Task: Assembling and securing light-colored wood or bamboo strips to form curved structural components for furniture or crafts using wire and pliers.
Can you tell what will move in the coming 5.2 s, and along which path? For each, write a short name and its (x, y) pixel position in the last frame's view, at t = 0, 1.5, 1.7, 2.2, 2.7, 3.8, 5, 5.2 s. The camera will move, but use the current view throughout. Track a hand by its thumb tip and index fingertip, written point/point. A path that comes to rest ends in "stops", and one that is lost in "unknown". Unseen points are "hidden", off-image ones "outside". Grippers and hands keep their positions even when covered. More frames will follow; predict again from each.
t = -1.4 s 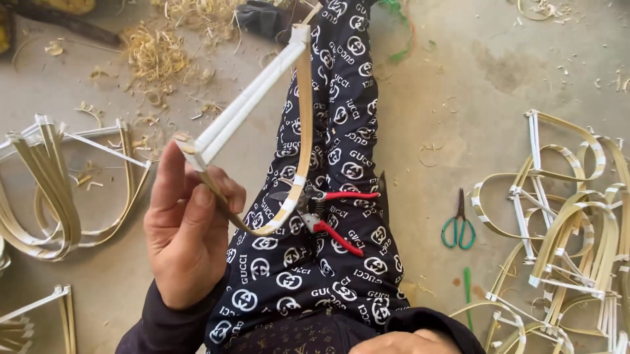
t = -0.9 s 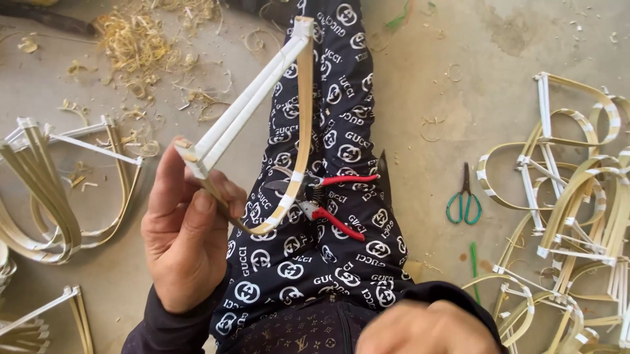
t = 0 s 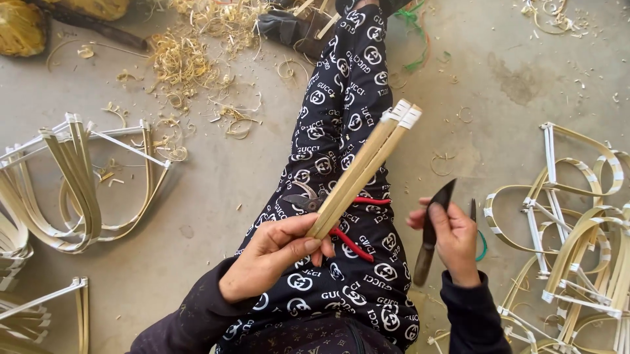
curved bamboo frame with white crossbars: (359, 172) (342, 251) (347, 262) (321, 282) (332, 282) (316, 270) (301, 297) (300, 293)
knife with wooden handle: (431, 231) (361, 317) (339, 296) (328, 300) (329, 297) (317, 291) (313, 286) (310, 286)
left hand: (315, 244)/(337, 222) (313, 261)/(328, 259) (312, 264)/(325, 264) (278, 295)/(288, 298) (282, 284)/(293, 286) (286, 284)/(299, 286) (281, 276)/(293, 276) (281, 274)/(292, 277)
right hand: (431, 209)/(424, 196) (331, 276)/(323, 260) (326, 282)/(318, 255) (310, 291)/(307, 276) (316, 280)/(312, 256) (309, 284)/(300, 281) (307, 289)/(305, 263) (303, 293)/(305, 291)

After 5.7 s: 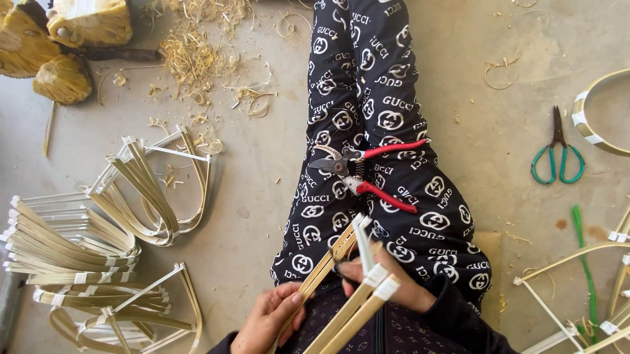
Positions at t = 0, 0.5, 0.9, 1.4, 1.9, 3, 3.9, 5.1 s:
curved bamboo frame with white crossbars: (340, 290) (331, 284) (335, 286) (312, 304) (306, 305) (237, 229) (325, 240) (354, 194)
knife with wooden handle: (345, 275) (339, 271) (329, 278) (362, 292) (361, 291) (345, 178) (388, 225) (357, 216)
left hand: (300, 295)/(312, 296) (306, 277)/(321, 278) (306, 284)/(322, 282) (278, 315)/(294, 307) (266, 312)/(279, 312) (282, 265)/(296, 270) (289, 245)/(308, 230) (315, 218)/(325, 206)
right hand: (342, 268)/(337, 249) (342, 272)/(343, 259) (336, 287)/(335, 275) (346, 267)/(336, 256) (346, 269)/(332, 268) (337, 190)/(306, 174) (365, 150)/(328, 148) (353, 150)/(336, 150)

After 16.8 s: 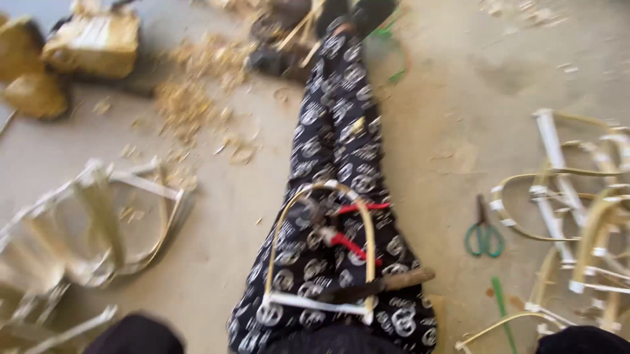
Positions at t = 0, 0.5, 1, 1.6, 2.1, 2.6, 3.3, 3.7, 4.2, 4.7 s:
curved bamboo frame with white crossbars: (322, 251) (329, 189) (279, 176) (290, 199) (345, 197) (348, 230) (360, 248) (339, 249) (337, 237) (332, 237)
knife with wooden handle: (374, 286) (415, 239) (457, 190) (389, 257) (378, 268) (405, 254) (399, 251) (396, 244) (375, 292) (374, 296)

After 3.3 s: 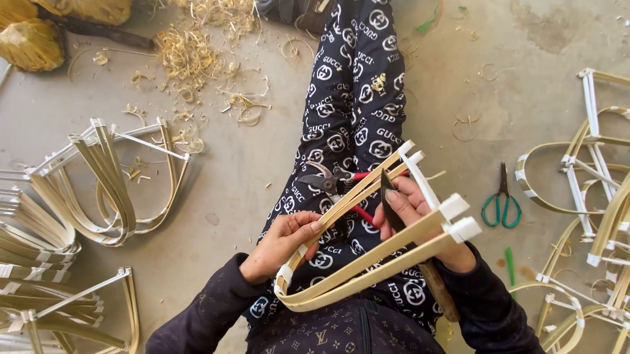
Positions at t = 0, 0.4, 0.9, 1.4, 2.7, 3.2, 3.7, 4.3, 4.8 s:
curved bamboo frame with white crossbars: (374, 236) (351, 235) (349, 222) (344, 222) (318, 249) (321, 248) (303, 266) (325, 268) (322, 275)
knife with wooden handle: (418, 248) (415, 240) (387, 286) (386, 289) (372, 292) (309, 267) (359, 294) (351, 264) (319, 283)
left hand: (319, 227)/(329, 228) (315, 227)/(323, 226) (315, 218)/(328, 219) (312, 223)/(323, 224) (283, 269)/(287, 270) (298, 247)/(303, 246) (280, 282)/(286, 279) (293, 248)/(300, 252) (295, 256)/(304, 260)
right hand: (389, 193)/(369, 184) (387, 197)/(386, 191) (350, 236)/(338, 209) (338, 233)/(329, 229) (340, 243)/(333, 221) (313, 258)/(310, 234) (335, 241)/(328, 230) (336, 239)/(335, 226) (309, 265)/(304, 249)

